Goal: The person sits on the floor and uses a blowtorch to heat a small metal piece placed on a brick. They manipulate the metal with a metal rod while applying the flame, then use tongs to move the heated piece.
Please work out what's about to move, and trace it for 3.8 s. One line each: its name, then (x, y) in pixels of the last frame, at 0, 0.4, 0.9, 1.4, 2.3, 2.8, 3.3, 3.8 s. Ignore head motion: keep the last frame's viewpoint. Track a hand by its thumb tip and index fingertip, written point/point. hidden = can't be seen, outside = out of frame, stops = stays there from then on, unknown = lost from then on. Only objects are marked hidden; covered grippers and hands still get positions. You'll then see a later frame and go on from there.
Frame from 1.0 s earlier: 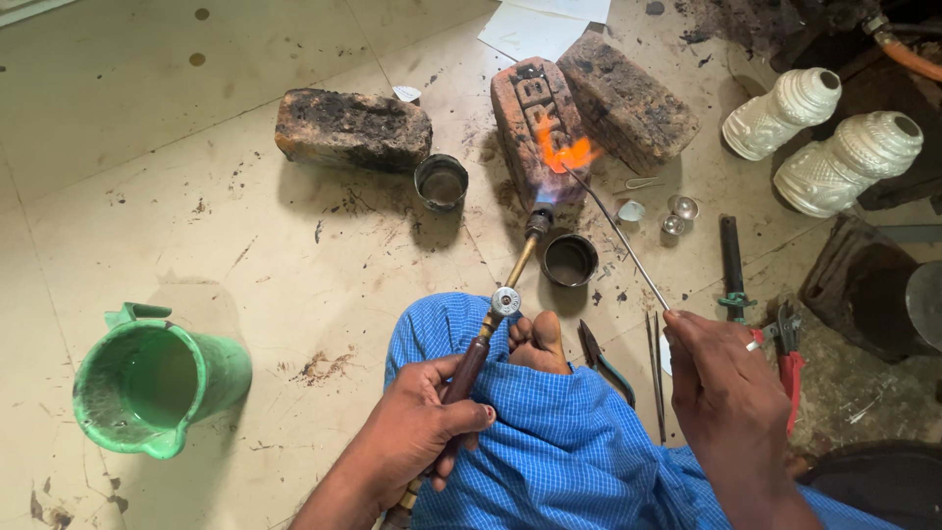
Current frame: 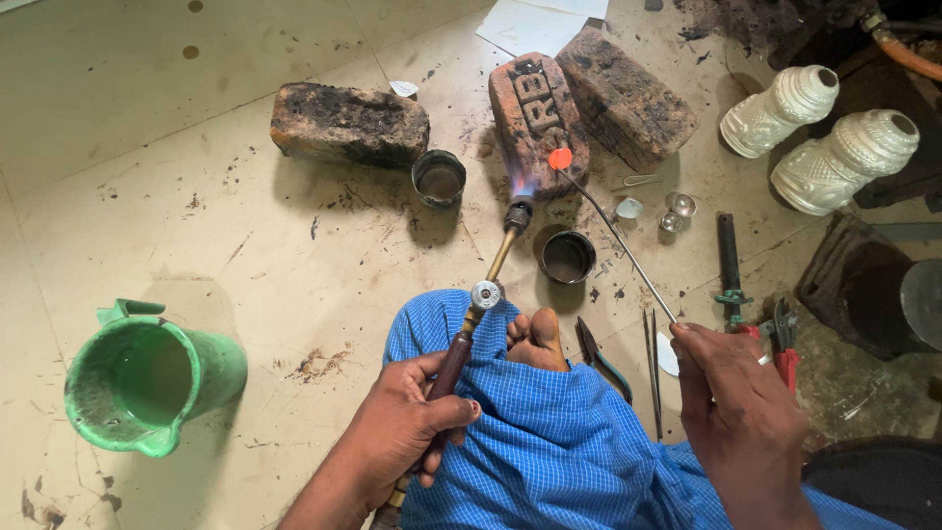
brass blowtorch with wooden handle: (477, 309) (495, 314) (459, 306) (490, 327) (488, 322) (457, 313) (398, 280) (488, 318)
thin metal rod: (630, 256) (631, 257) (632, 257) (634, 257) (639, 251) (641, 257) (626, 348) (575, 341)
left hand: (476, 406)/(475, 387) (486, 415)/(493, 366) (462, 404)/(462, 386) (479, 431)/(486, 382) (481, 425)/(485, 371) (459, 411)/(466, 380) (416, 393)/(415, 324) (489, 421)/(477, 342)
right hand: (678, 349)/(681, 329) (681, 351)/(683, 331) (681, 349)/(685, 330) (683, 346)/(687, 329) (682, 335)/(686, 318) (697, 354)/(703, 332) (665, 431)/(658, 399) (642, 416)/(640, 388)

